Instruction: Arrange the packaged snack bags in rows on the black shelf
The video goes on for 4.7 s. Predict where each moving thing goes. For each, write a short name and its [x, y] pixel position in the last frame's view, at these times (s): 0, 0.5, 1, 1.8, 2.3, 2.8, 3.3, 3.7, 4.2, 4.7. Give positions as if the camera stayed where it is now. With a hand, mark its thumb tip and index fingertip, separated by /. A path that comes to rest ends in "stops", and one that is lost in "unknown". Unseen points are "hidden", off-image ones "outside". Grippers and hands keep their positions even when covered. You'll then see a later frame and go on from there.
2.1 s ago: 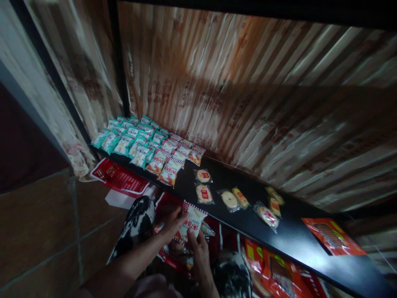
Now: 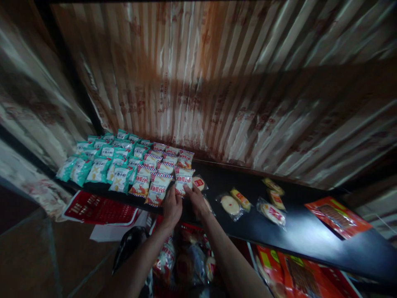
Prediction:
white and red snack bag with striped edges: [183, 181] [191, 181] [192, 174] [186, 168] [185, 167] [184, 168] [184, 167] [183, 170] stops
round pastry in clear wrapper with red label: [198, 183] [209, 185] stops
left hand: [178, 195]/[175, 185] [184, 194]/[183, 184] [185, 189]/[184, 179] [183, 187]/[183, 176] [181, 187]/[182, 176] [180, 187]/[182, 174] [180, 186]/[182, 175] [185, 188]/[185, 178] [187, 206]/[189, 197] [183, 236]/[186, 225]
right hand: [185, 185]/[184, 184] [193, 184]/[191, 182] [192, 176]/[193, 177] [187, 171]/[190, 169] [186, 171]/[190, 167] [186, 173]/[190, 169] [185, 173]/[190, 170] [187, 178]/[189, 172] [189, 196]/[185, 191] [183, 227]/[177, 221]

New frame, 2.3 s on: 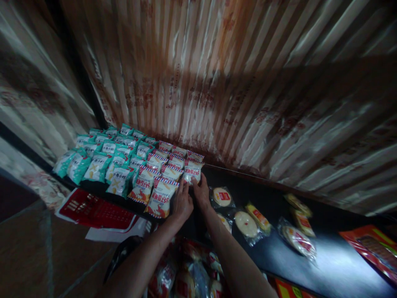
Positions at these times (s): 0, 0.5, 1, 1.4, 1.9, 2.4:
left hand: [187, 196]/[189, 182] [185, 196]/[188, 180] [185, 195]/[189, 181] [191, 198]/[191, 185] [193, 220]/[195, 209] [186, 257]/[190, 243]
right hand: [193, 178]/[198, 172] [193, 179]/[198, 175] [192, 180]/[198, 175] [194, 186]/[197, 179] [196, 209]/[191, 202] [187, 248]/[180, 238]

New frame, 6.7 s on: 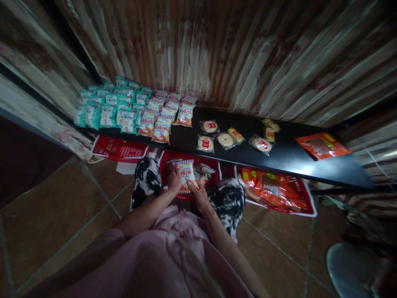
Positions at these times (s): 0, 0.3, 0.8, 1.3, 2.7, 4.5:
white and red snack bag with striped edges: [185, 175] [186, 174] [190, 174] [186, 175] [187, 177] [197, 173]
right hand: [189, 181]/[187, 178] [189, 181]/[188, 175] [188, 182]/[193, 173] [188, 190]/[187, 173] [192, 178]/[191, 176] [192, 182]/[195, 176]

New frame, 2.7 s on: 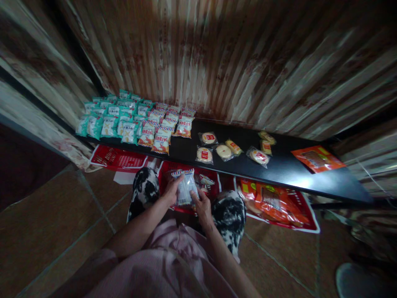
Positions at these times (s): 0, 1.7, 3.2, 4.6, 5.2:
white and red snack bag with striped edges: [186, 190] [197, 186] [187, 164] [185, 142] [186, 138]
right hand: [192, 191]/[190, 188] [191, 195]/[195, 189] [187, 176]/[188, 174] [187, 150]/[188, 148] [188, 145]/[190, 143]

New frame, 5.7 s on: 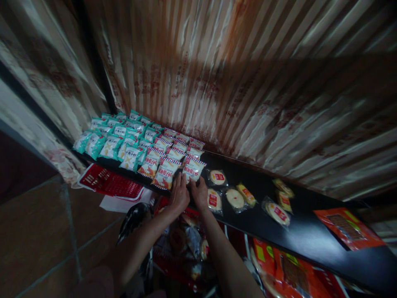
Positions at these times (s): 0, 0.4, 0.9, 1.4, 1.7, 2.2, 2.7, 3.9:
left hand: [184, 189]/[185, 175] [184, 187]/[184, 173] [186, 188]/[187, 173] [187, 185]/[188, 170] [187, 184]/[188, 170] [187, 183]/[188, 169] [185, 185]/[189, 169] [169, 188]/[168, 176]
right hand: [193, 179]/[195, 176] [194, 176]/[195, 173] [194, 175]/[194, 173] [194, 172]/[200, 168] [193, 171]/[198, 166] [193, 170]/[197, 166] [193, 169]/[197, 165] [177, 183]/[175, 177]

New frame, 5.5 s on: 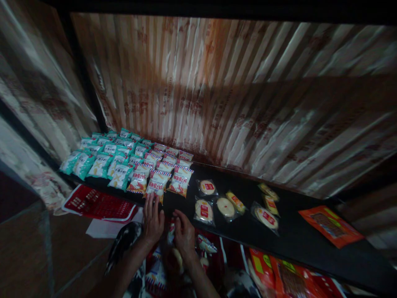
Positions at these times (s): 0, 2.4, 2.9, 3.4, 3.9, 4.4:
white and red snack bag with striped edges: hidden [168, 231] [168, 231] [168, 231] [172, 229] [176, 247]
left hand: [160, 211]/[158, 197] [173, 284]/[174, 286] [166, 237]/[165, 226] [164, 236]/[167, 230] [169, 236]/[168, 227] [170, 245]/[169, 232]

